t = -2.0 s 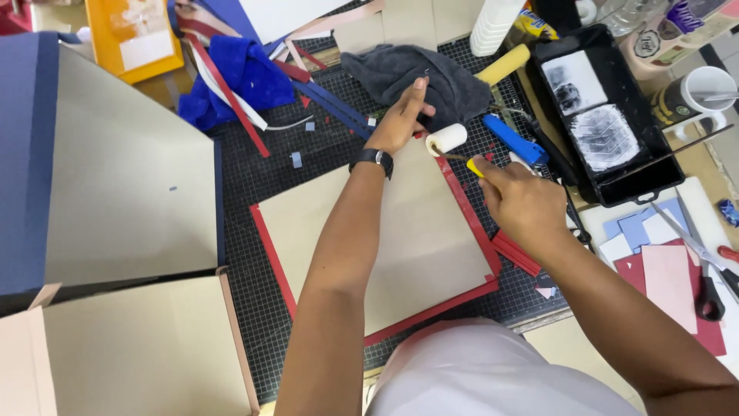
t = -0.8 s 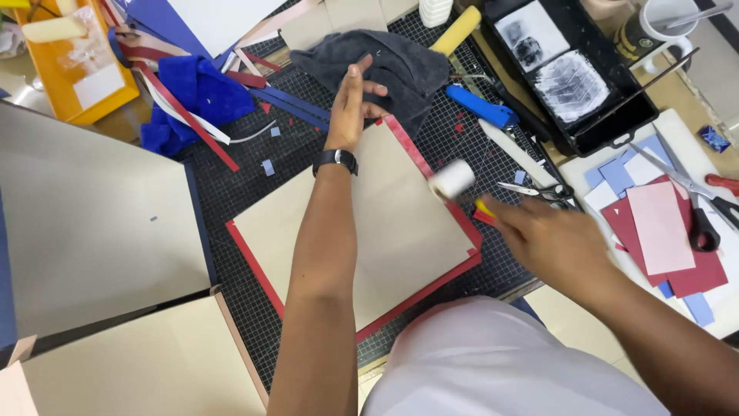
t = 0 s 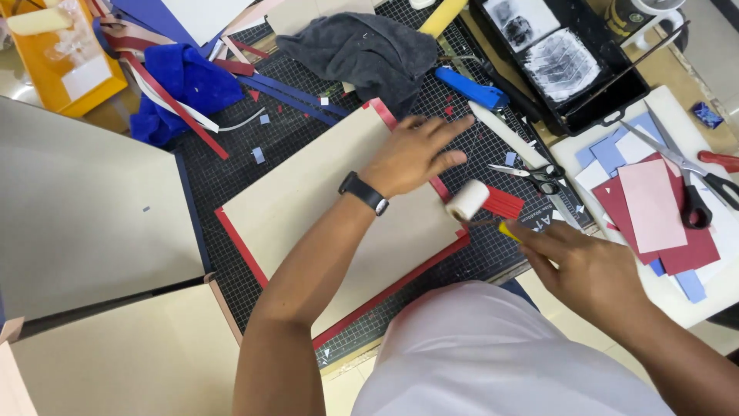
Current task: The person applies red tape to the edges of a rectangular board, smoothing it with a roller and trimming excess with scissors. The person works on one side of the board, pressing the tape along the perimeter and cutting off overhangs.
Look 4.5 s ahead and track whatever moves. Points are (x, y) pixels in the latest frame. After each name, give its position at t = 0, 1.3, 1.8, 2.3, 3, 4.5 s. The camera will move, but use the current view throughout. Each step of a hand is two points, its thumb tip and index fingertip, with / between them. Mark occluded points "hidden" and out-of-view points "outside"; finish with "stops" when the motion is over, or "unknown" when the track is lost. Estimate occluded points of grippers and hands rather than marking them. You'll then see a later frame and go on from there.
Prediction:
white roller with yellow handle: (485, 220) (499, 234) (579, 84) (569, 97) stops
dark gray cloth: (360, 55) (360, 55) (360, 55) (368, 71) (334, 69) (334, 69)
red plastic squeegee: (499, 202) (499, 202) (499, 202) (478, 188) (465, 181) (484, 213)
left hand: (462, 156)/(471, 118) (460, 147)/(469, 106) (443, 75)/(445, 42) (350, 85)/(352, 74) (353, 119)/(344, 82) (289, 173)/(268, 159)
right hand: (527, 247)/(511, 226) (541, 259)/(527, 240) (592, 110)/(595, 85) (476, 183)/(474, 172) (469, 186)/(467, 178) (491, 180)/(465, 195)

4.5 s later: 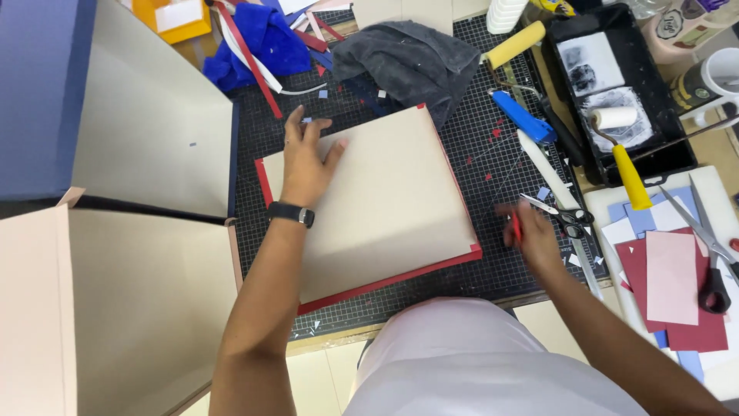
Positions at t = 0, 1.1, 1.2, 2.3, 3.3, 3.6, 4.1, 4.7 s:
red-edged beige board: (369, 208) (373, 211) (372, 212) (424, 181) (433, 211) stops
dark gray cloth: (406, 67) (440, 101) (433, 90) (433, 54) stops
red plastic squeegee: (515, 226) (442, 166) (433, 135) (514, 207) (417, 109) (417, 117) (424, 112) (432, 122)
left hand: (343, 142)/(328, 124) (372, 162)/(354, 136) (372, 163)/(354, 136) (333, 250)/(303, 232) (436, 152)/(410, 120) (432, 153)/(407, 130) (428, 152)/(399, 114) (429, 155)/(403, 119)
right hand: (528, 201)/(497, 211) (424, 144)/(443, 144) (416, 107)/(436, 111) (497, 172)/(492, 173) (440, 112)/(419, 102) (446, 130)/(425, 115) (448, 121)/(426, 109) (451, 134)/(430, 122)

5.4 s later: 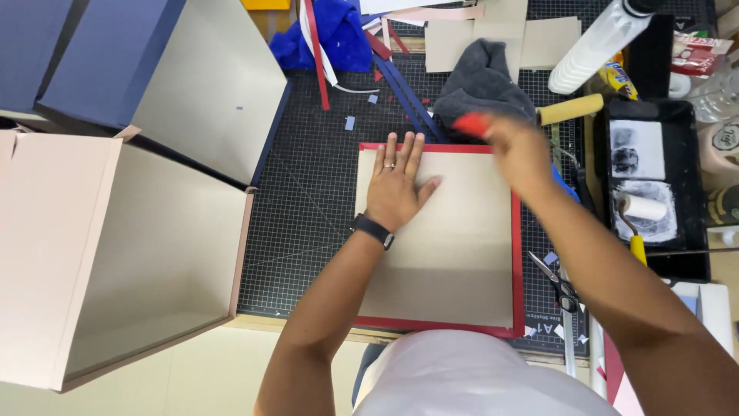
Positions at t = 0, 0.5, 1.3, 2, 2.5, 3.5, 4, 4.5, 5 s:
dark gray cloth: (482, 88) (477, 96) (485, 114) (486, 101) stops
red plastic squeegee: (472, 125) (513, 122) (510, 214) (458, 134) (450, 153) (401, 161) (384, 146) (365, 155) (363, 158)
left hand: (439, 183)/(420, 137) (437, 187)/(418, 147) (435, 185)/(416, 147) (435, 183)/(416, 145) (432, 181)/(399, 136) (420, 222)/(394, 193) (419, 222)/(394, 198) stops
right hand: (493, 136)/(482, 127) (489, 104)/(496, 103) (513, 176)/(493, 161) (478, 140)/(461, 127) (469, 158)/(452, 153) (423, 166)/(403, 161) (400, 149)/(380, 143) (385, 168)/(368, 154) (384, 165)/(366, 158)

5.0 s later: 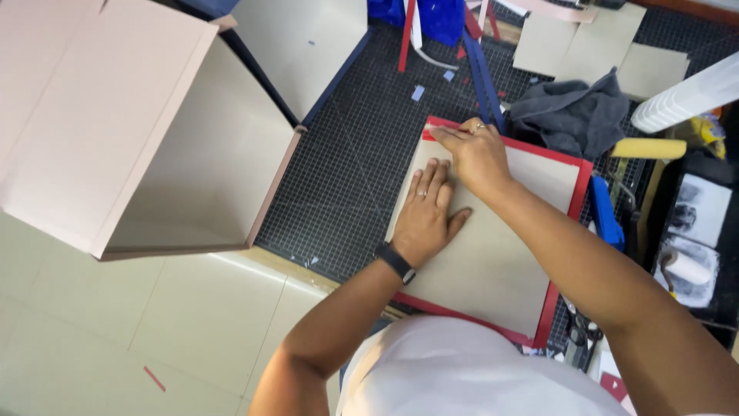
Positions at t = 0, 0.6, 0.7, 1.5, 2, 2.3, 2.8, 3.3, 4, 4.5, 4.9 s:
red-edged beige board: (487, 228) (486, 228) (486, 229) (458, 205) (411, 219) stops
dark gray cloth: (568, 116) (568, 116) (568, 116) (534, 114) (542, 207) (535, 208) (530, 171) (528, 173) (560, 134) stops
red plastic squeegee: (430, 134) (427, 126) (431, 148) (555, 159) (519, 275) (509, 202) (500, 145) (509, 146) (504, 191) (502, 172) (503, 191)
left hand: (470, 214)/(452, 186) (469, 213)/(452, 188) (470, 216)/(454, 189) (348, 238)/(336, 167) (470, 154)/(462, 130) (468, 152)/(457, 125) stops
right hand: (448, 148)/(432, 134) (443, 148)/(429, 126) (449, 147)/(432, 146) (537, 147)/(538, 155) (506, 251)/(507, 234) (496, 181)/(504, 164) (484, 131)/(484, 135) (495, 129)/(488, 127) (521, 197)/(506, 178) (515, 176)/(505, 162) (516, 194)/(505, 182)

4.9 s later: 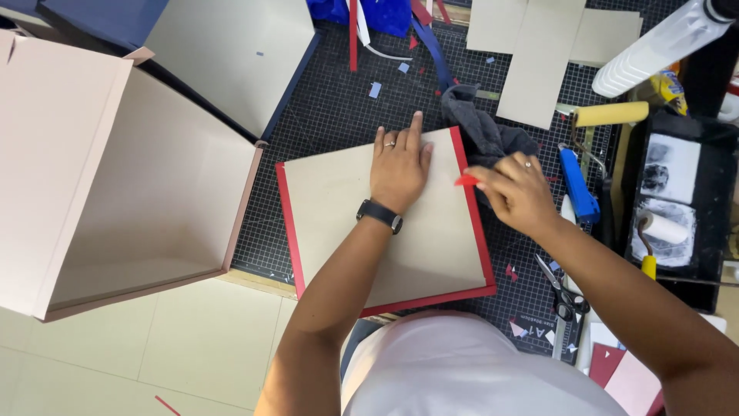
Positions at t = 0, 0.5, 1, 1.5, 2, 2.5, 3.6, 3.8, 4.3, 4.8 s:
red plastic squeegee: (466, 180) (462, 147) (456, 128) (459, 134) (474, 181) (488, 254) (497, 271) (500, 282) (499, 279) (487, 212)
right hand: (480, 182)/(468, 171) (471, 150)/(464, 141) (465, 132)/(457, 121) (468, 137)/(461, 127) (486, 185)/(479, 178) (511, 250)/(490, 249) (513, 268)/(497, 264) (517, 278)/(501, 274) (514, 279)/(500, 269) (498, 217)/(488, 198)

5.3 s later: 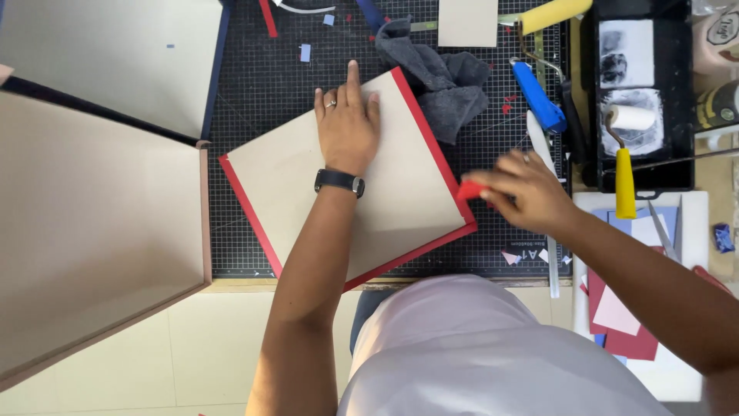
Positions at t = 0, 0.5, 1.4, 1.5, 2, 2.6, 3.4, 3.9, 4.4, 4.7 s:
red plastic squeegee: (470, 190) (470, 190) (480, 203) (469, 183) (428, 114) (440, 123) (396, 48) (415, 101) (501, 156) (498, 178)
right hand: (485, 191)/(466, 180) (485, 190)/(467, 179) (493, 204)/(477, 193) (481, 183)/(465, 173) (442, 114)/(425, 105) (453, 126)/(440, 113) (408, 47)/(393, 34) (426, 100)/(414, 91) (494, 173)/(498, 153) (493, 180)/(497, 165)

